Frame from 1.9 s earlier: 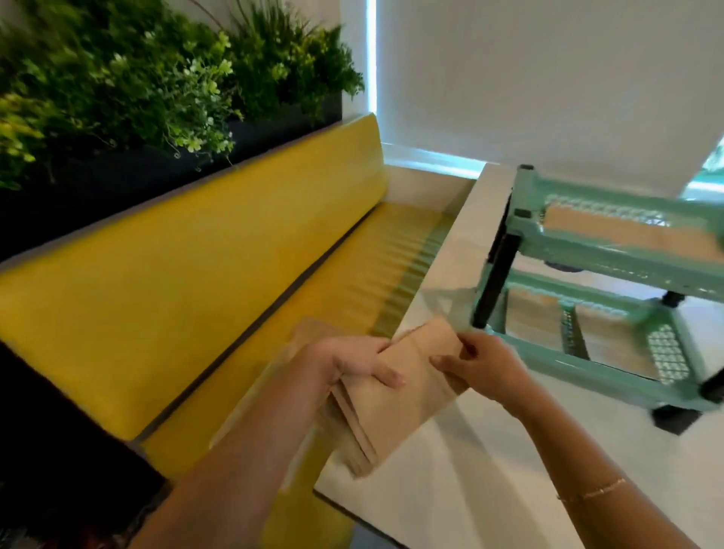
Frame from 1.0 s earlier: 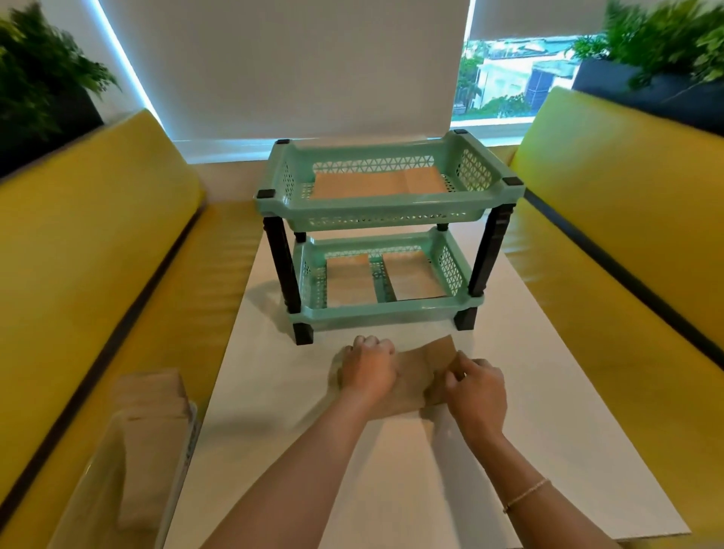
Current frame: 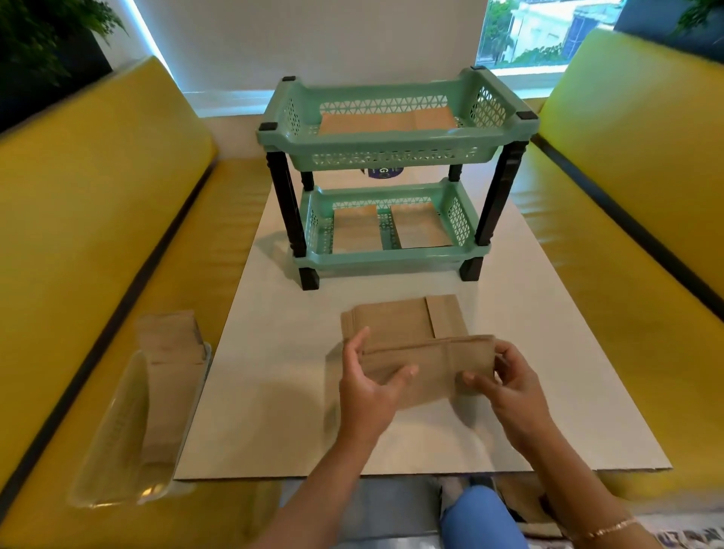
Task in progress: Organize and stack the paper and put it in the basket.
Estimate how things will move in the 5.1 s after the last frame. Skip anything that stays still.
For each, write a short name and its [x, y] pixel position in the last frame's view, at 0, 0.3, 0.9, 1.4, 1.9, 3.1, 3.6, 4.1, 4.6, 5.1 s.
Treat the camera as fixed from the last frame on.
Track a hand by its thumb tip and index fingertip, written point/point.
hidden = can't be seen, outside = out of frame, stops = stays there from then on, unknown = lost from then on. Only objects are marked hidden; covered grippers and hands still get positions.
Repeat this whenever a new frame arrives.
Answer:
bundle of brown paper bags: [428, 369] [443, 359] [436, 370] [448, 357] [442, 357] [438, 370] [445, 355] [435, 348] [369, 223] [356, 222]
left hand: [414, 369]/[375, 328] [420, 360]/[391, 331] [425, 385]/[384, 344] [438, 349]/[428, 334] [442, 366]/[398, 330] [415, 375]/[373, 324] [408, 353]/[419, 342] [414, 367]/[400, 345] [360, 241]/[336, 219] [350, 236]/[336, 230]
right hand: [464, 374]/[471, 346] [461, 367]/[478, 346] [451, 378]/[481, 329] [453, 373]/[454, 351] [433, 376]/[459, 341] [460, 384]/[476, 347] [473, 354]/[491, 315] [447, 380]/[441, 363] [387, 249]/[399, 218] [363, 239]/[373, 224]

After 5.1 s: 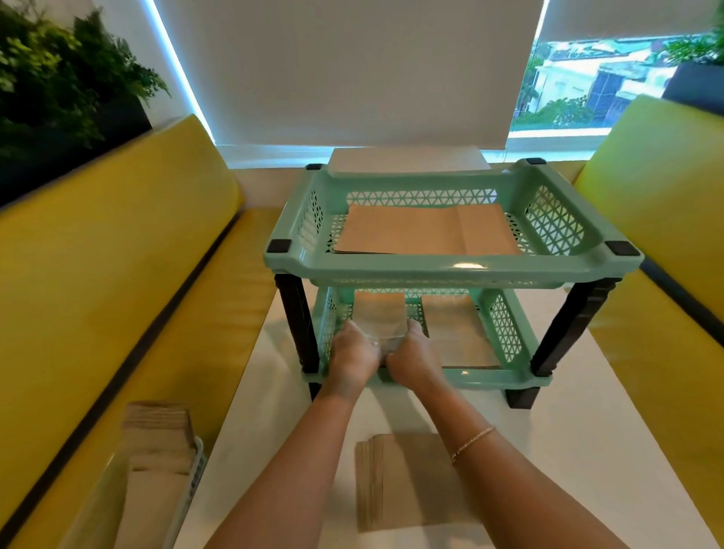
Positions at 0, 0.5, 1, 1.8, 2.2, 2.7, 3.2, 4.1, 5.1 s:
bundle of brown paper bags: [414, 480] [414, 480] [435, 484] [436, 487] [433, 486] [450, 522] outside outside outside
left hand: [372, 341]/[356, 330] [379, 334]/[356, 313] [415, 491]/[381, 438] [410, 493]/[380, 445] [406, 489]/[379, 443] [421, 513]/[373, 441] outside/[411, 544] outside outside
right hand: [387, 348]/[400, 326] [399, 347]/[410, 318] [495, 481]/[498, 483] [485, 480]/[499, 451] [484, 482]/[495, 443] [508, 535]/[493, 503] outside/[523, 539] outside outside

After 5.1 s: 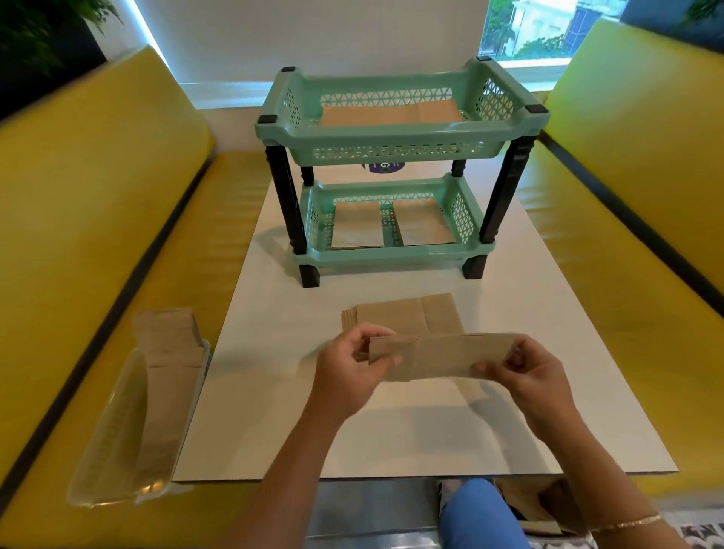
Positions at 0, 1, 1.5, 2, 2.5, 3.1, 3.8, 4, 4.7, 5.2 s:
bundle of brown paper bags: [441, 355] [416, 292] [422, 204] [421, 215] stops
bundle of brown paper bags: [403, 316] [403, 316] [403, 316] [403, 316] [403, 316] [403, 316] [398, 321] [398, 321] [414, 353] [427, 374]
left hand: [396, 357]/[395, 336] [400, 312]/[397, 301] [422, 215]/[401, 219] [418, 225]/[403, 232] [421, 228]/[404, 234] [393, 262]/[378, 252] [369, 342]/[354, 328] [367, 341]/[354, 327] [384, 354]/[366, 322] [403, 387]/[374, 345]
right hand: [472, 367]/[484, 342] [431, 305]/[451, 282] [435, 216]/[439, 211] [436, 226]/[462, 202] [436, 229]/[461, 206] [445, 280]/[463, 255] [443, 318]/[445, 307] [440, 323]/[447, 310] [439, 368]/[444, 341] [446, 386]/[464, 342]

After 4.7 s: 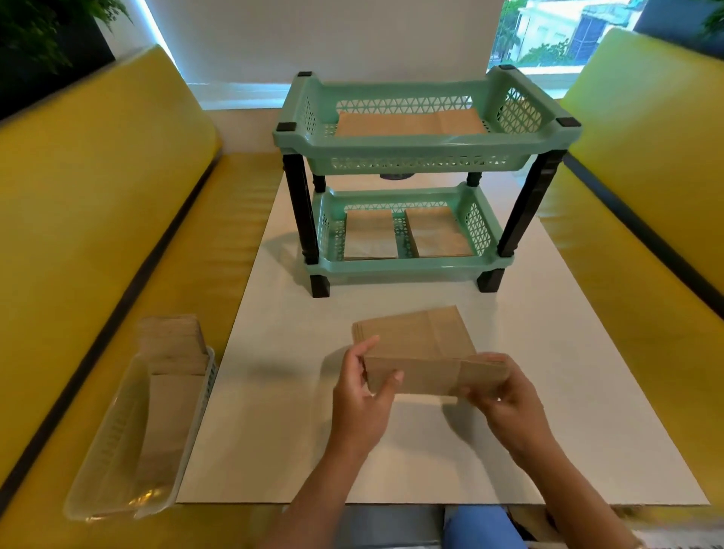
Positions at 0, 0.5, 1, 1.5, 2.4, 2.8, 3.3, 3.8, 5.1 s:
bundle of brown paper bags: [433, 376] [444, 396] [467, 375] [450, 373] [445, 394] [447, 355] [385, 220] [371, 225] [370, 232]
left hand: [400, 374]/[383, 340] [419, 408]/[389, 364] [455, 369]/[446, 353] [432, 395]/[412, 363] [421, 395]/[383, 339] [402, 359]/[406, 350] [373, 239]/[355, 231] [364, 235]/[351, 242] [375, 352]/[352, 321]
right hand: [458, 390]/[464, 363] [465, 408]/[485, 363] [461, 393]/[460, 376] [448, 399]/[456, 370] [469, 407]/[482, 379] [479, 357]/[493, 326] [391, 253]/[392, 240] [377, 240]/[385, 238] [446, 347]/[464, 318]

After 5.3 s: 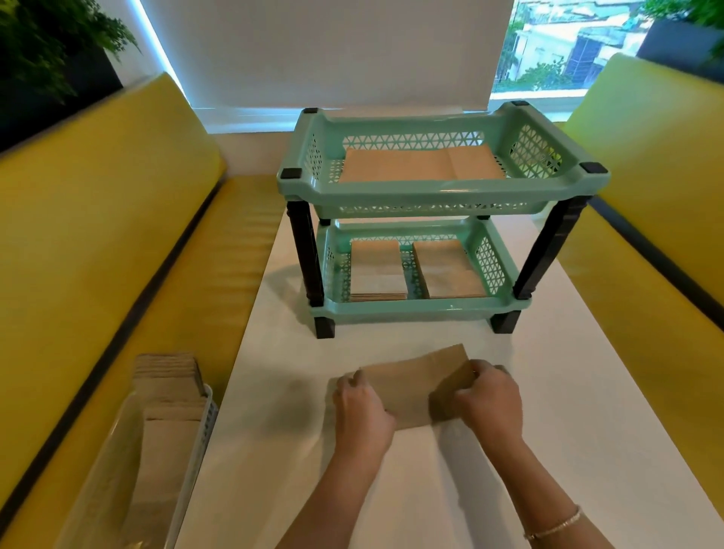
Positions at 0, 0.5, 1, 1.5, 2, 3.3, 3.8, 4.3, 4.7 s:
bundle of brown paper bags: [415, 388] [429, 398] [468, 454] [478, 447] [490, 438] [451, 253] [445, 260] [445, 261] [451, 266]
left hand: [385, 403]/[360, 366] [408, 401]/[339, 352] [461, 466]/[419, 424] [432, 448]/[422, 425] [480, 445]/[458, 412] [440, 270]/[428, 269] [438, 272]/[425, 274] [435, 273]/[420, 274] [419, 309]/[406, 301]
right hand: [459, 396]/[467, 364] [469, 397]/[477, 392] [483, 467]/[499, 439] [521, 461]/[517, 444] [477, 450]/[485, 425] [457, 271]/[475, 253] [450, 277]/[470, 262] [459, 276]/[477, 260] [461, 326]/[474, 298]

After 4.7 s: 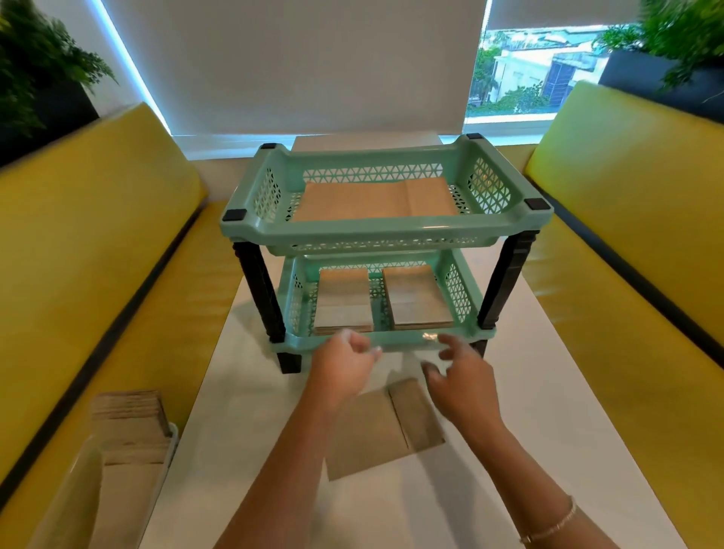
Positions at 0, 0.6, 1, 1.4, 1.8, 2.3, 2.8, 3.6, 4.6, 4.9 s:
bundle of brown paper bags: [382, 428] [367, 413] [373, 361] [347, 292] [348, 293] [344, 294] [344, 296] [337, 295] hidden hidden
thick stack of brown paper bags: [128, 498] [128, 498] [128, 498] [128, 498] [128, 498] [128, 498] [128, 498] [128, 498] [174, 497] [196, 508]
left hand: [379, 344]/[368, 335] [351, 429]/[297, 384] [368, 372]/[356, 354] [331, 286]/[315, 273] [335, 294]/[321, 277] [335, 300]/[319, 289] [339, 302]/[326, 300] [333, 287]/[322, 287] [90, 519]/[50, 511] [134, 497]/[83, 492]
right hand: [423, 359]/[437, 329] [392, 404]/[396, 393] [393, 379]/[402, 364] [361, 312]/[364, 312] [361, 307]/[361, 307] [357, 311]/[361, 310] [356, 309]/[362, 308] [356, 296]/[365, 287] [111, 472]/[126, 446] [119, 468]/[128, 448]

